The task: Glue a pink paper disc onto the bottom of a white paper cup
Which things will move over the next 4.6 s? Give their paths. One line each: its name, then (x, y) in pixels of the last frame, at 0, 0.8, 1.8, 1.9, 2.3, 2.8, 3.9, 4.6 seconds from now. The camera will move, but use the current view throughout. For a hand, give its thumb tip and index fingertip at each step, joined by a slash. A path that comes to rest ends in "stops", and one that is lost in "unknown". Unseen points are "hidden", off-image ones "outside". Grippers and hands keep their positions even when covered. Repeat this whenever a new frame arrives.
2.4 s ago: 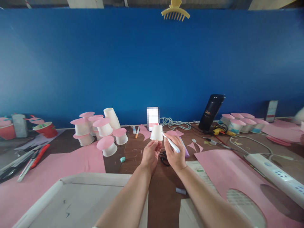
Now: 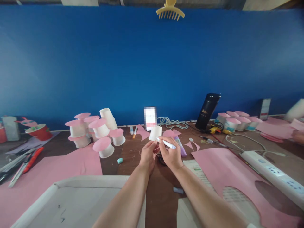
white paper cup: (156, 134) (154, 133) (148, 131) (148, 132) (150, 132) (153, 133) (155, 133) (155, 133)
left hand: (159, 141)/(158, 141) (154, 141)/(154, 141) (151, 140)/(150, 139) (151, 140)/(150, 139) (151, 140)/(150, 140) (152, 140)/(152, 141) stops
right hand: (162, 141)/(159, 138) (167, 138)/(165, 133) (163, 141)/(160, 137) stops

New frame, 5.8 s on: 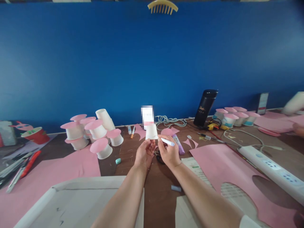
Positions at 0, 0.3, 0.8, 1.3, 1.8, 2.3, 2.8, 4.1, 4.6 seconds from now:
white and lavender marker pen: (167, 141) (166, 142) (172, 138) (173, 138) (173, 138) (166, 143) stops
right hand: (161, 139)/(158, 136) (160, 139)/(158, 137) (165, 135)/(164, 132) (163, 136)/(165, 137) (165, 134)/(164, 135) (159, 140)/(156, 137) stops

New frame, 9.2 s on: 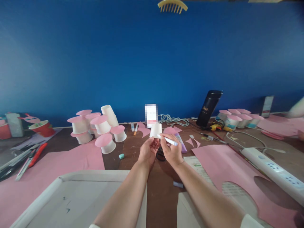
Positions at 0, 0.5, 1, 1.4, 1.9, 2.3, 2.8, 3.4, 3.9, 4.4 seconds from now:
white and lavender marker pen: (170, 141) (173, 137) (174, 136) (175, 134) (168, 140) (169, 140) (169, 139) (169, 140) (172, 138) (173, 138)
right hand: (163, 137)/(160, 136) (166, 134)/(163, 137) (164, 135)/(164, 137) (170, 132)/(168, 128) (162, 138)/(159, 135) (162, 138)/(159, 135) (163, 137)/(160, 135) (162, 138)/(159, 136) (164, 136)/(162, 134) (165, 135)/(163, 134)

